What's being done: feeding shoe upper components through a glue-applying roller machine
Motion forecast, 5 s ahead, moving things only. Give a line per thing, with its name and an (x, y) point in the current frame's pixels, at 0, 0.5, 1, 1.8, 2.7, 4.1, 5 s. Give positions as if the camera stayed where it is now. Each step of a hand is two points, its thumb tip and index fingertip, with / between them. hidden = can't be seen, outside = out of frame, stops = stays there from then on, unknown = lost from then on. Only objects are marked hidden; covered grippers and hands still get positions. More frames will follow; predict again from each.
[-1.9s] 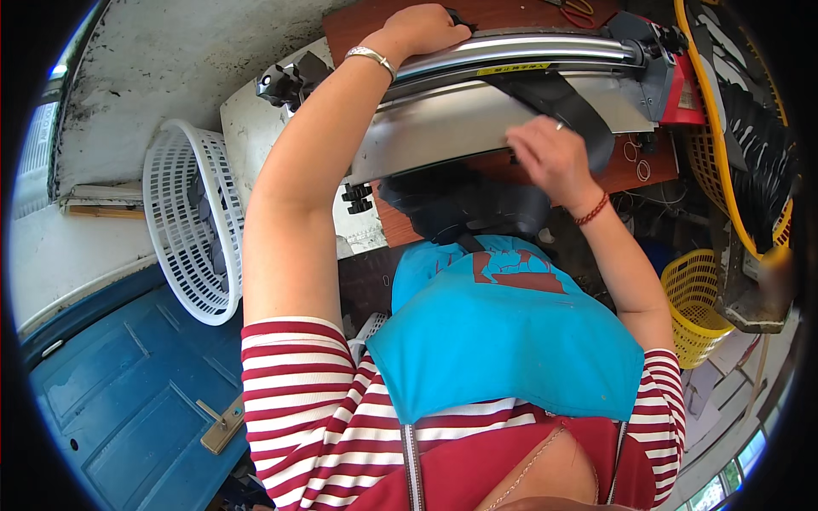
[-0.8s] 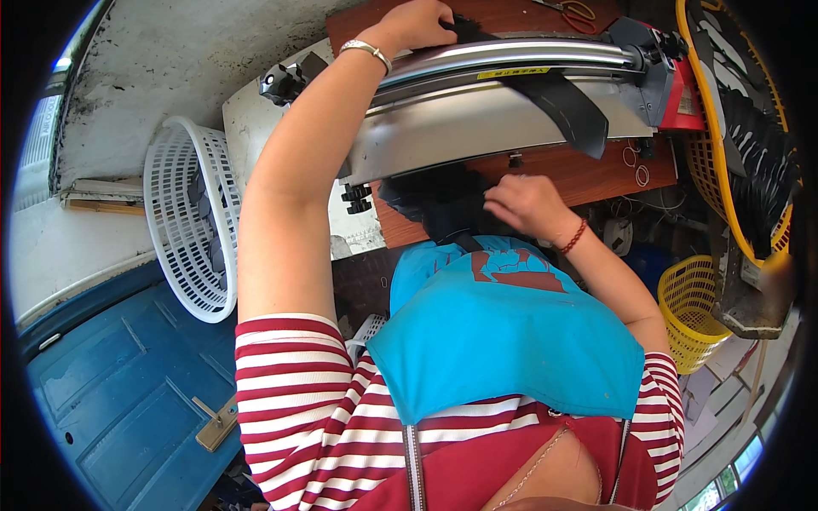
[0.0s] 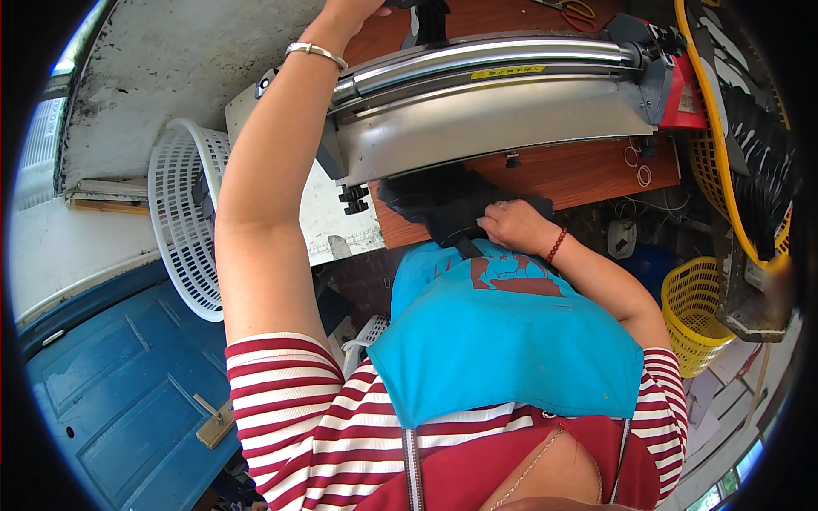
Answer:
bunch of black shoe upper pieces: (431, 22) (452, 20) (440, 29) (433, 36) (437, 17) (123, 148) hidden
black shoe upper piece: (476, 213) (501, 93) (501, 13) hidden hidden hidden hidden
black shoe upper piece: hidden (446, 193) (446, 193) (538, 81) hidden hidden hidden
black shoe upper piece: hidden hidden hidden (445, 196) (508, 111) hidden hidden
black shoe upper piece: hidden hidden hidden hidden hidden (444, 197) (497, 99)
left hand: outside (446, 35)/(446, 43) outside (427, 30)/(427, 29) (447, 35)/(449, 39) (115, 167)/(107, 164) (462, 37)/(449, 49)
right hand: (490, 235)/(482, 222) (518, 121)/(514, 109) (463, 204)/(460, 193) (475, 209)/(471, 192) (566, 165)/(561, 148) (483, 215)/(477, 208) (536, 135)/(528, 119)

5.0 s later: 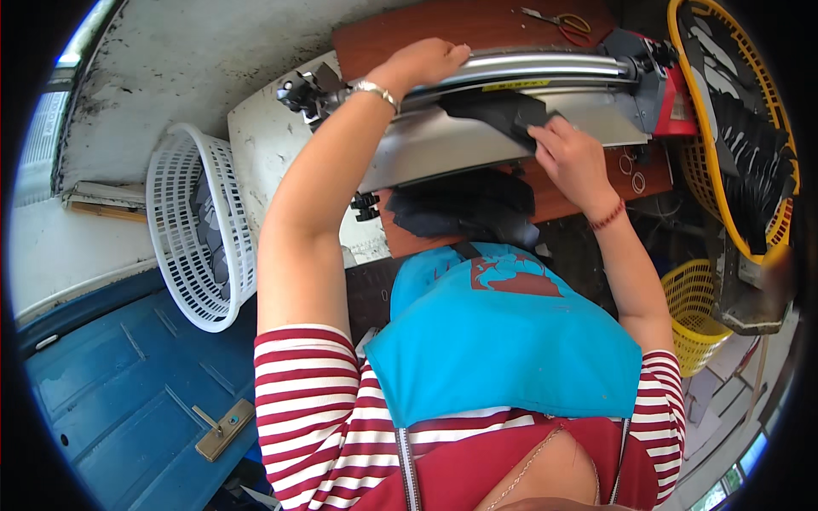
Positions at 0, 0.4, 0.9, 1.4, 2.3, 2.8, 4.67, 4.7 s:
black shoe upper piece: (504, 111) (515, 43) hidden hidden hidden hidden hidden hidden
black shoe upper piece: hidden (456, 203) (458, 205) (540, 111) hidden hidden hidden hidden
black shoe upper piece: hidden hidden hidden (469, 208) (514, 116) (509, 39) hidden hidden
bunch of black shoe upper pieces: hidden hidden hidden hidden (450, 25) (456, 44) (462, 39) (463, 38)
left hand: (470, 51)/(455, 62) (446, 15)/(447, 11) outside (481, 57)/(455, 65) (452, 47)/(453, 48) outside/(439, 3) (454, 51)/(444, 60) (453, 52)/(444, 59)
right hand: (540, 145)/(533, 130) (477, 205)/(476, 188) (475, 209)/(482, 209) (522, 146)/(520, 136) (551, 150)/(554, 146) (474, 240)/(474, 221) (522, 163)/(520, 150) (511, 169)/(510, 156)

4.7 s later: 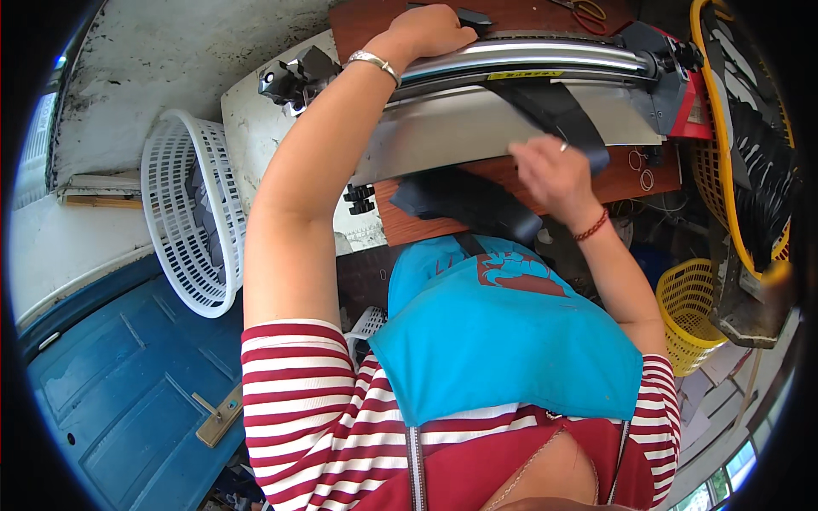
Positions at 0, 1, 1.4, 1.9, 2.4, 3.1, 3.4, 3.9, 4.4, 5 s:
bunch of black shoe upper pieces: (469, 19) (473, 19) (450, 20) (459, 2) (447, 27) (466, 16) (438, 30) (437, 10) (453, 20) (439, 6)
black shoe upper piece: (465, 199) (555, 106) (533, 21) hidden hidden hidden hidden hidden hidden hidden
black shoe upper piece: hidden (463, 197) (463, 197) (521, 107) (527, 24) hidden hidden hidden hidden hidden
black shoe upper piece: hidden hidden hidden (468, 193) (468, 193) (551, 104) (522, 27) outside hidden hidden
black shoe upper piece: hidden hidden hidden hidden hidden (464, 193) (464, 193) (498, 165) (557, 92) outside
black shoe upper piece: hidden hidden hidden hidden hidden hidden hidden hidden (455, 199) (516, 151)
left hand: (458, 33)/(448, 41) (453, 35)/(454, 43) outside (462, 30)/(464, 32) outside (456, 37)/(458, 37) outside outside (452, 26)/(439, 18) outside
right hand: (516, 163)/(515, 149) (522, 156)/(524, 142) (473, 222)/(470, 211) (561, 150)/(555, 133) (476, 221)/(474, 206) (533, 144)/(531, 131) (472, 218)/(470, 201) (556, 214)/(549, 198) (479, 220)/(476, 199) (577, 209)/(568, 189)

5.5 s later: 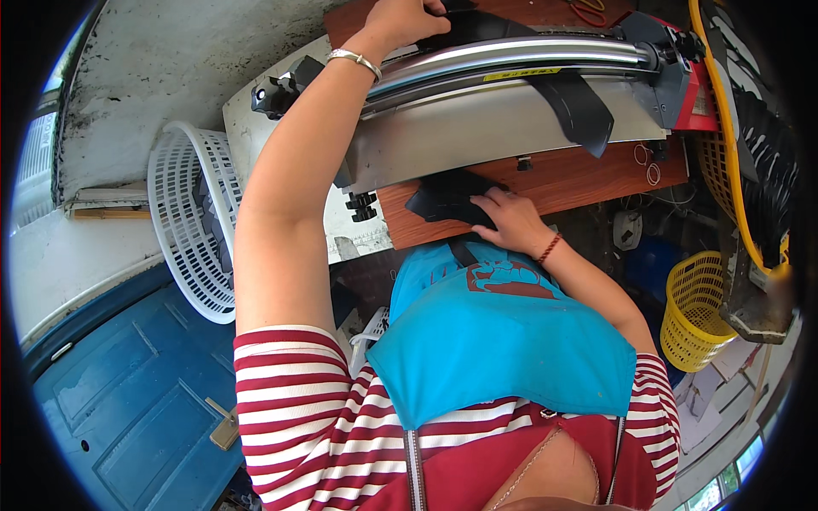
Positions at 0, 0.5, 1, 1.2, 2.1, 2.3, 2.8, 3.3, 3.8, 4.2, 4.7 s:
bunch of black shoe upper pieces: (445, 26) (425, 20) (403, 23) (440, 12) (425, 3) outside (129, 212) hidden hidden hidden hidden
black shoe upper piece: (557, 89) (548, 4) hidden hidden hidden hidden hidden hidden hidden hidden hidden
black shoe upper piece: (456, 198) (456, 198) (466, 209) (510, 145) outside outside hidden hidden hidden hidden hidden
black shoe upper piece: hidden hidden hidden (467, 199) (467, 199) (467, 199) (467, 199) (493, 183) (554, 88) (542, 7) outside
black shoe upper piece: hidden hidden hidden hidden hidden hidden hidden (450, 216) (458, 208) (469, 200) (529, 124)
left hand: (437, 28)/(437, 20) outside outside (440, 27)/(439, 27) outside outside (129, 236)/(124, 230) (186, 165)/(181, 148) (451, 25)/(446, 25) outside (410, 18)/(423, 13)
right hand: (482, 219)/(475, 203) (496, 218)/(489, 204) (514, 229)/(502, 216) (556, 195)/(546, 178) (491, 227)/(484, 202) (498, 226)/(490, 205) (506, 213)/(498, 208) (570, 209)/(559, 202) (492, 205)/(484, 193) (493, 226)/(486, 214) (531, 157)/(532, 152)

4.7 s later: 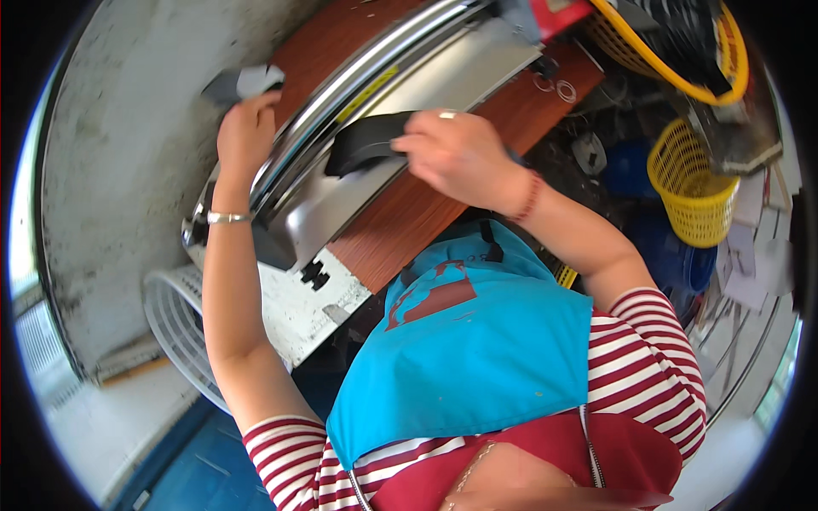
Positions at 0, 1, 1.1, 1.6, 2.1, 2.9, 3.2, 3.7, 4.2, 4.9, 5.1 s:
black shoe upper piece: (243, 84) (219, 79) (190, 69) (100, 203) hidden hidden hidden hidden hidden hidden hidden
black shoe upper piece: (381, 138) (211, 45) (181, 59) (80, 212) hidden hidden hidden hidden hidden hidden hidden
black shoe upper piece with grey patch: hidden hidden hidden hidden hidden outside outside (725, 60) hidden hidden hidden
left hand: (266, 106)/(276, 93) (125, 83)/(122, 76) (121, 86)/(113, 72) (63, 293)/(52, 292) (202, 323)/(201, 318) (150, 184)/(140, 157) (295, 73)/(302, 43) (435, 34)/(446, 19) (547, 35)/(561, 27) (583, 54)/(593, 51) (581, 60)/(590, 57)
right hand: (416, 158)/(413, 155) (520, 230)/(515, 226) (525, 232)/(521, 229) (537, 213)/(534, 210) (520, 177)/(515, 172) (572, 1)/outside outside unknown

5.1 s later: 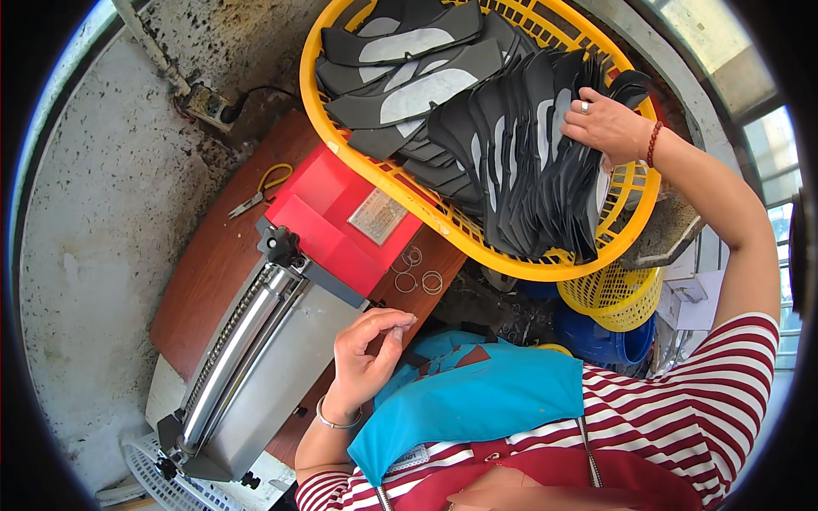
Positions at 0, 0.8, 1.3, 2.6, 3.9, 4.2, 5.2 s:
thick stack of black shoe upper pieces: (582, 169) (614, 171) (631, 170) (629, 183) (668, 241) (559, 440) (338, 436)
left hand: (397, 331)/(409, 321) (593, 151)/(588, 159) (599, 149)/(595, 159) (575, 185)/(574, 180) (628, 169)/(619, 150) (549, 278)/(554, 244) (337, 414)/(323, 380)
right hand: (612, 170)/(568, 130) (626, 187)/(601, 148) (630, 157)/(620, 144) (610, 171)/(604, 165) (657, 224)/(659, 219) (559, 337)/(571, 350) (358, 417)/(353, 419)

